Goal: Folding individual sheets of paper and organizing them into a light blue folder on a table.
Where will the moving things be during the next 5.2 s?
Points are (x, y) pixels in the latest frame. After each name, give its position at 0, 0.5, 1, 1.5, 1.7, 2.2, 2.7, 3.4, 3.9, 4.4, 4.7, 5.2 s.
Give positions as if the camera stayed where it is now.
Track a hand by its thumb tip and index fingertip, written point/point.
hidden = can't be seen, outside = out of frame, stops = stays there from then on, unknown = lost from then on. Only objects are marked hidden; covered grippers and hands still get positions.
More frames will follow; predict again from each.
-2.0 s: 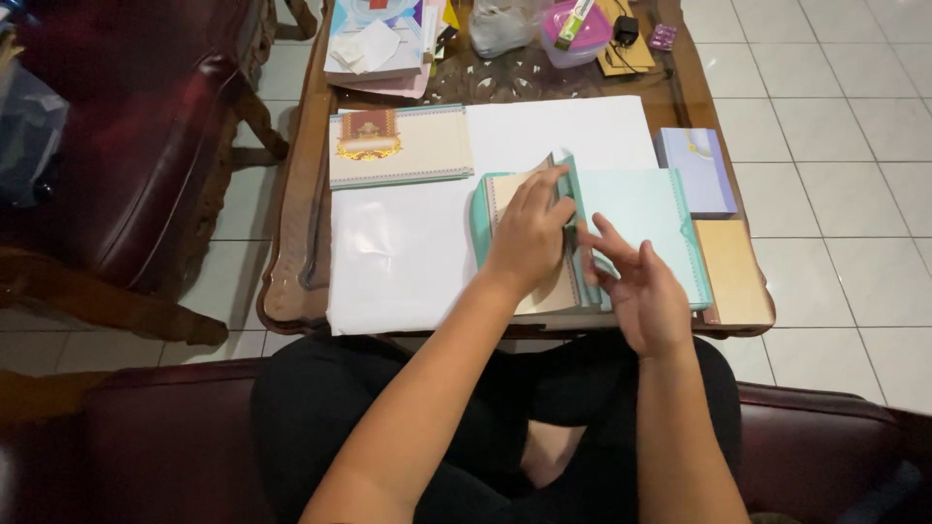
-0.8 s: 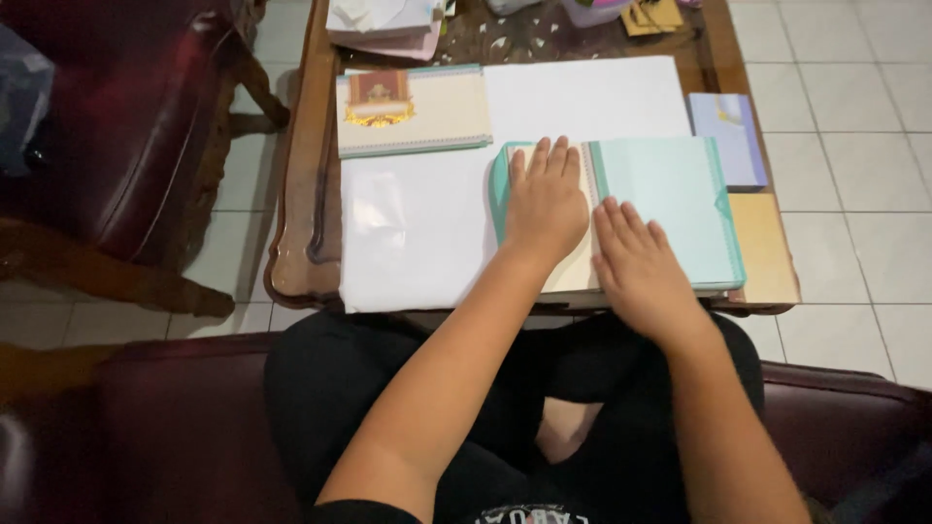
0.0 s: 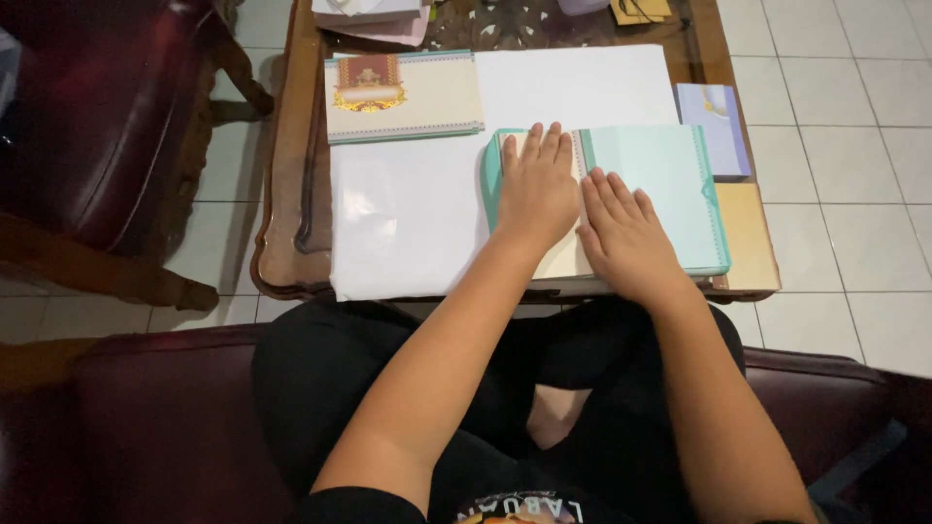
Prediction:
cream and teal invitation card: (552, 207) (551, 205) (550, 207) (549, 207) (551, 217) (540, 163) (416, 99) (387, 93) (387, 86) (402, 83) (405, 84) (417, 86)
stack of folded invitation cards: (403, 96) (403, 96) (403, 96) (403, 96) (403, 96) (403, 96) (403, 96) (397, 92) (394, 81) (398, 73) (401, 78) (415, 81)
left hand: (559, 176)/(567, 139) (582, 174)/(588, 142) (584, 197)/(583, 158) (554, 288)/(575, 234) (537, 284)/(565, 245) (465, 188)/(478, 166) (345, 111)/(312, 97) (334, 109)/(315, 87) (322, 93)/(315, 70) (343, 85)/(320, 47) (345, 87)/(302, 44) (356, 94)/(313, 65)
right hand: (579, 226)/(584, 184) (588, 224)/(590, 180) (599, 232)/(588, 192) (606, 213)/(614, 166) (612, 209)/(610, 170) (585, 184)/(595, 142) (489, 106)/(494, 75) (464, 82)/(491, 59) (460, 78)/(468, 69) (477, 70)/(479, 55) (469, 73)/(460, 48) (479, 79)/(465, 58)

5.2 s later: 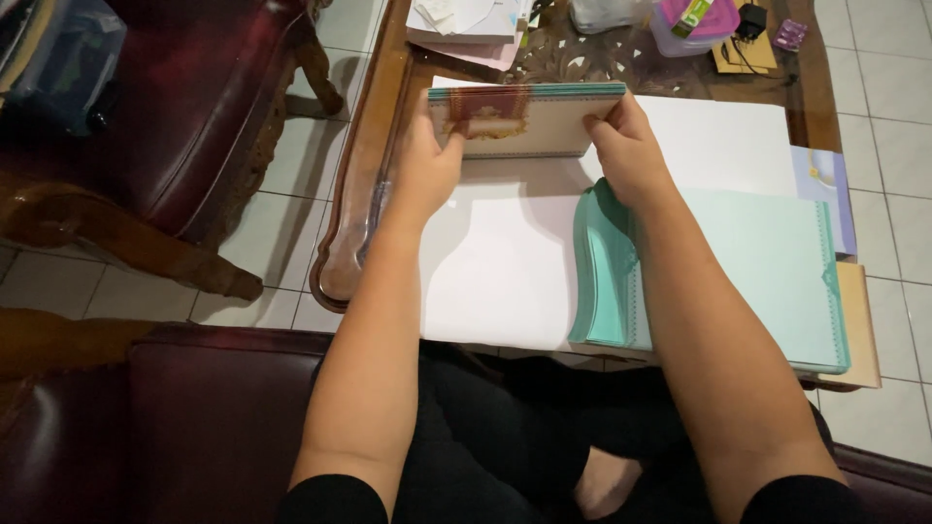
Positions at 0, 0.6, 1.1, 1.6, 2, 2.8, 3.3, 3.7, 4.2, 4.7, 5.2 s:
stack of folded invitation cards: (526, 119) (521, 134) stops
cream and teal invitation card: (714, 274) (714, 274) (714, 274) (714, 274) (755, 282) (696, 278) (678, 274) (671, 277) stops
left hand: (463, 126)/(420, 90) (459, 139)/(442, 97) (494, 182)/(481, 141) (714, 305)/(720, 270) (738, 311)/(748, 269) (685, 241)/(684, 196) (702, 269)/(710, 244) (725, 290)/(708, 242) (723, 284)/(712, 237) (713, 273)/(710, 229) (713, 272)/(707, 226)
right hand: (593, 125)/(582, 101) (575, 127)/(583, 134) (617, 116)/(624, 93) (800, 301)/(839, 287) (821, 319)/(863, 297) (743, 319)/(734, 292) (739, 323)/(732, 292) (731, 308)/(723, 268) (714, 292)/(718, 246) (714, 256)/(713, 213) (711, 242)/(710, 201)

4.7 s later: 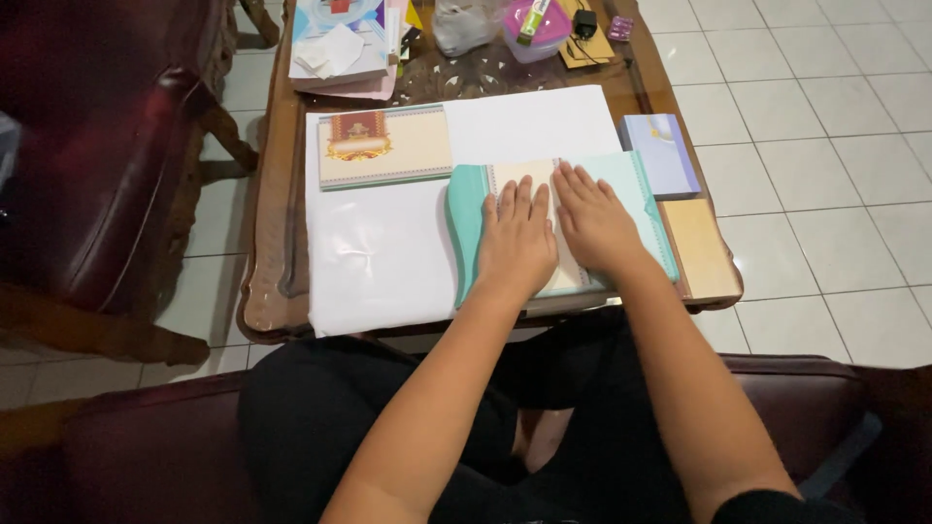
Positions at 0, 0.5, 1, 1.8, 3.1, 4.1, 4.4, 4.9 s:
left hand: (550, 224)/(545, 190) (551, 224)/(543, 189) (576, 218)/(585, 188) (493, 208)/(471, 162) (535, 224)/(525, 186) (510, 225)/(516, 190) (522, 223)/(553, 202) (535, 224)/(547, 199)
right hand: (559, 212)/(553, 179) (554, 201)/(549, 169) (577, 254)/(582, 216) (597, 249)/(607, 215) (584, 276)/(554, 240) (551, 278)/(563, 226) (599, 261)/(596, 210) (567, 257)/(557, 226)

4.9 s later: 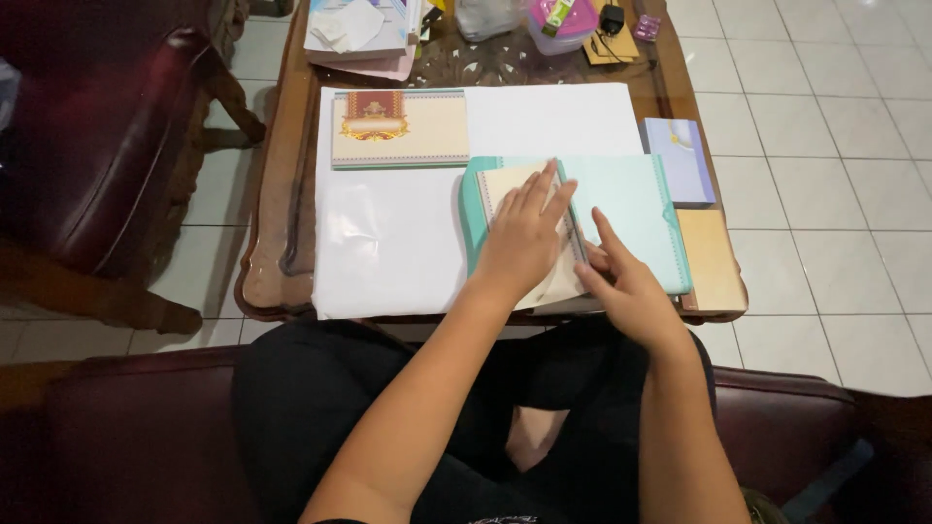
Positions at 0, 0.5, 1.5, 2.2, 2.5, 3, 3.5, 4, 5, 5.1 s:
cream and teal invitation card: (537, 237) (533, 237) (539, 237) (537, 235) (533, 237) (536, 228) (528, 206) (406, 105) (400, 126) (403, 125)
left hand: (553, 218)/(569, 195) (551, 218)/(543, 182) (553, 218)/(541, 175) (553, 215)/(539, 175) (552, 215)/(537, 177) (533, 308)/(545, 251) (451, 228)/(461, 221) (373, 140)/(330, 93) (376, 166)/(350, 145) (381, 167)/(352, 141)
right hand: (587, 255)/(578, 223) (577, 260)/(564, 222) (562, 203)/(545, 169) (559, 198)/(548, 166) (566, 239)/(564, 203) (597, 250)/(576, 209) (570, 234)/(576, 201) (465, 124)/(477, 97) (462, 128)/(465, 136) (474, 113)/(476, 122)

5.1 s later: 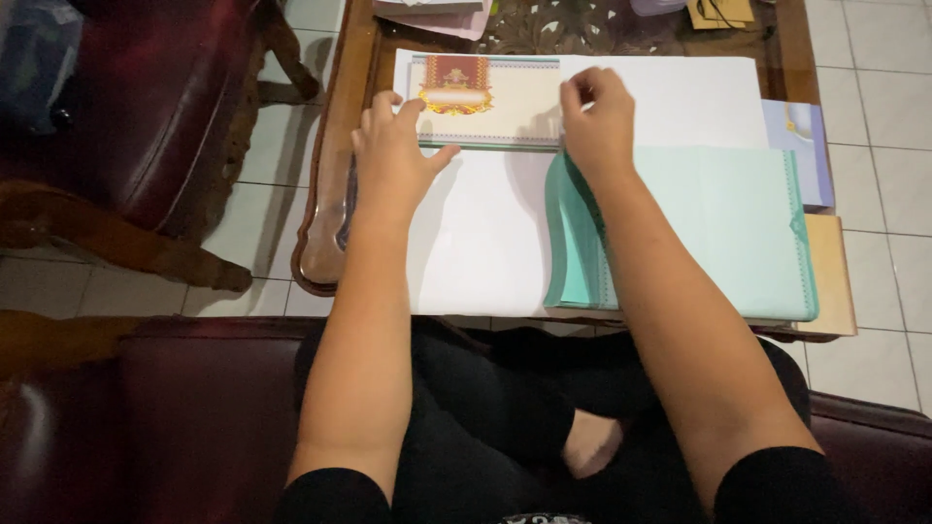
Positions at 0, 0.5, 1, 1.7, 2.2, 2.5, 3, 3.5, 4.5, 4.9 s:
cream and teal invitation card: (687, 230) (687, 230) (689, 226) (667, 217) (640, 224) (632, 224) (626, 226) (622, 229) (613, 226) (612, 225)
left hand: (458, 148)/(428, 116) (689, 252)/(692, 228) (707, 263)/(712, 226) (670, 270)/(678, 234) (650, 205)/(635, 149) (664, 235)/(678, 204) (678, 243)/(677, 197) (682, 244)/(675, 198) (679, 242)/(666, 193) (684, 194)/(688, 157)
right hand: (571, 89)/(573, 101) (806, 247)/(820, 235) (790, 270)/(824, 246) (754, 296)/(711, 251) (697, 274)/(700, 259) (700, 274)/(697, 262) (703, 289)/(692, 262) (707, 254)/(686, 210) (695, 245)/(680, 201) (683, 248)/(692, 202)

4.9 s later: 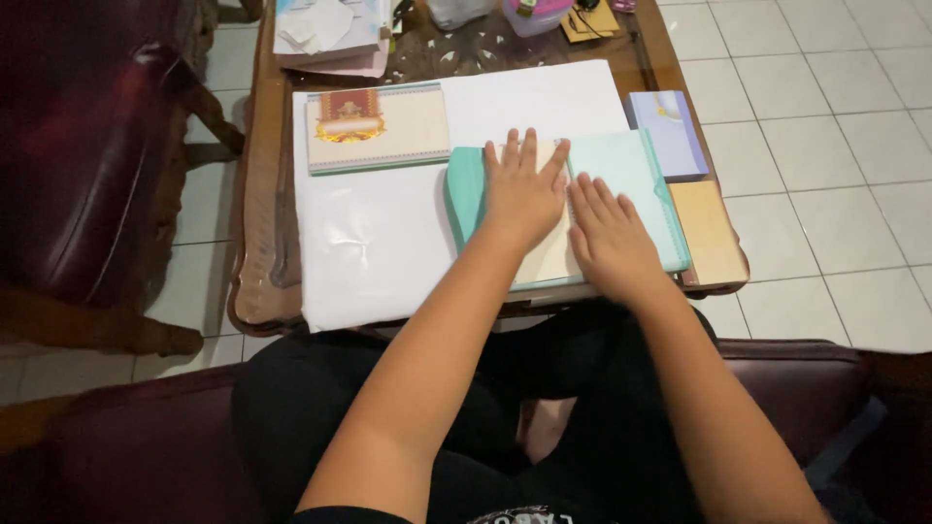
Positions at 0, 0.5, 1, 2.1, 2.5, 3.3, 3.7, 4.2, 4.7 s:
cream and teal invitation card: (514, 217) (519, 217) (523, 217) (539, 193) (543, 209) (545, 211) (534, 216) stops
left hand: (563, 178)/(562, 146) (559, 171)/(561, 140) (556, 169)/(561, 140) (494, 144)/(486, 143) (550, 193)/(542, 160) (548, 199)/(550, 169) (553, 191)/(542, 155) (544, 200)/(538, 161) (545, 203)/(540, 163)
right hand: (571, 225)/(573, 184) (575, 191)/(559, 158) (595, 233)/(581, 210) (618, 190)/(617, 166) (596, 214)/(602, 172) (603, 229)/(591, 190) (582, 235)/(564, 212) (578, 235)/(557, 196) (575, 222)/(555, 181)

